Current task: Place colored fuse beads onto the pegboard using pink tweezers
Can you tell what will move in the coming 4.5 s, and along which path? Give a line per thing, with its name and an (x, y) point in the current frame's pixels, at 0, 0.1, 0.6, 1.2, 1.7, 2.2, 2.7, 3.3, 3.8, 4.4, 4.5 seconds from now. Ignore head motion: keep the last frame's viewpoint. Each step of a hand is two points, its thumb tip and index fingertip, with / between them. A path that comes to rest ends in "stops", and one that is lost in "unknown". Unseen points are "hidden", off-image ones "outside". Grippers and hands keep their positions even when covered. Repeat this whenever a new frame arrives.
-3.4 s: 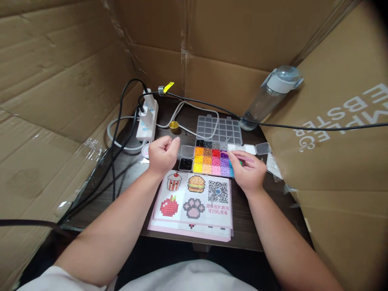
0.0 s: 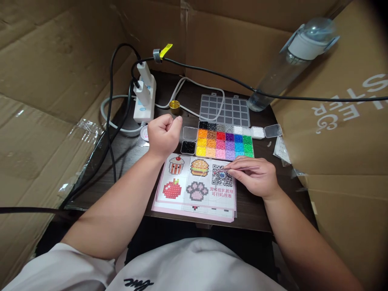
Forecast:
right hand: (231, 173)/(227, 170) (231, 173)/(228, 170) (233, 170)/(231, 168) (229, 170)/(226, 169) (227, 168)/(226, 168) stops

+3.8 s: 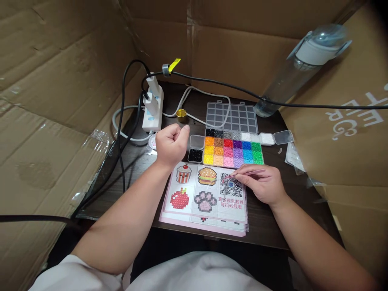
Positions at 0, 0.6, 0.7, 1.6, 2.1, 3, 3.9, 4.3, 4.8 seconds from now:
pink tweezers: (246, 173) (247, 173) (246, 173) (246, 172) (245, 174) (246, 174) (252, 170) (272, 157) (280, 149)
right hand: (236, 177)/(234, 176) (237, 175)/(235, 175) (236, 175)/(235, 175) (237, 176)/(236, 175) (236, 179)/(233, 178) (237, 178)/(235, 178) (242, 174)/(243, 173) (272, 157)/(273, 154) (282, 148)/(282, 146)

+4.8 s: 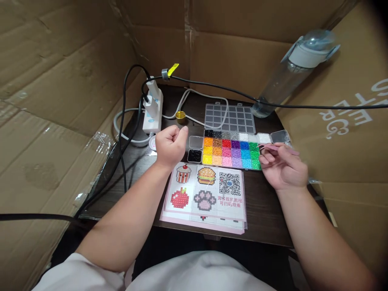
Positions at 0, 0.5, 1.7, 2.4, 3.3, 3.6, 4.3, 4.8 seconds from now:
pink tweezers: (276, 148) (275, 147) (276, 147) (255, 163) (246, 169) stops
right hand: (278, 147)/(278, 145) (279, 145)/(277, 144) (279, 146)/(275, 147) (249, 166)/(248, 162) (238, 173)/(236, 172) (236, 173)/(234, 172) stops

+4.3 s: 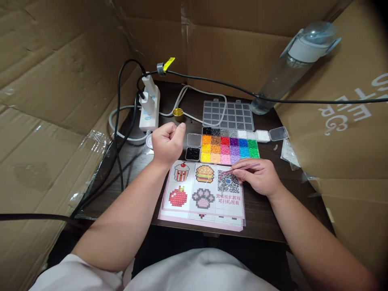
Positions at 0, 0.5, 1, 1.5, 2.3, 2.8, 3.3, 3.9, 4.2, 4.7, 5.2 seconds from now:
pink tweezers: (241, 168) (242, 168) (241, 168) (242, 167) (242, 167) (242, 167) (275, 151) (272, 136) (269, 134) (267, 124) (246, 138)
right hand: (233, 172)/(231, 171) (233, 172)/(232, 171) (233, 171)/(232, 171) (233, 172)/(232, 171) (233, 171)/(232, 171) (234, 171)/(232, 171) (273, 150)/(272, 150) (269, 135)/(267, 133) (265, 134)/(260, 132) (261, 124)/(258, 124) (240, 137)/(236, 137)

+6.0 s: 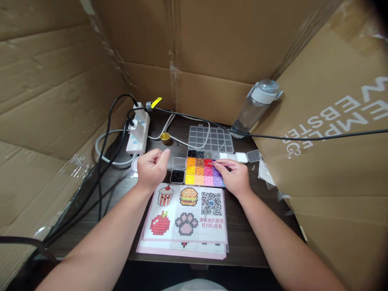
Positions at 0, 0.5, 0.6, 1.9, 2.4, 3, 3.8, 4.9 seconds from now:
pink tweezers: (222, 163) (222, 165) (222, 165) (227, 209) stops
right hand: (215, 163)/(214, 163) (216, 163)/(215, 163) (216, 163)/(215, 163) (219, 208)/(215, 205) stops

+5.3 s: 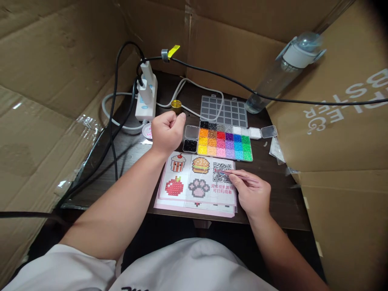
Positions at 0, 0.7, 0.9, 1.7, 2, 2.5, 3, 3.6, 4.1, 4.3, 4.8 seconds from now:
pink tweezers: (239, 175) (248, 175) (252, 173) (257, 130) (247, 132) (238, 135) (237, 136) (238, 137) (244, 139) (247, 140) (239, 173)
right hand: (230, 175)/(228, 172) (239, 173)/(237, 169) (245, 171)/(246, 166) (252, 129)/(248, 129) (242, 131)/(238, 131) (233, 134)/(229, 133) (232, 134)/(229, 134) (232, 135)/(229, 134) (238, 137)/(235, 136) (239, 138)/(235, 138) (231, 173)/(226, 170)

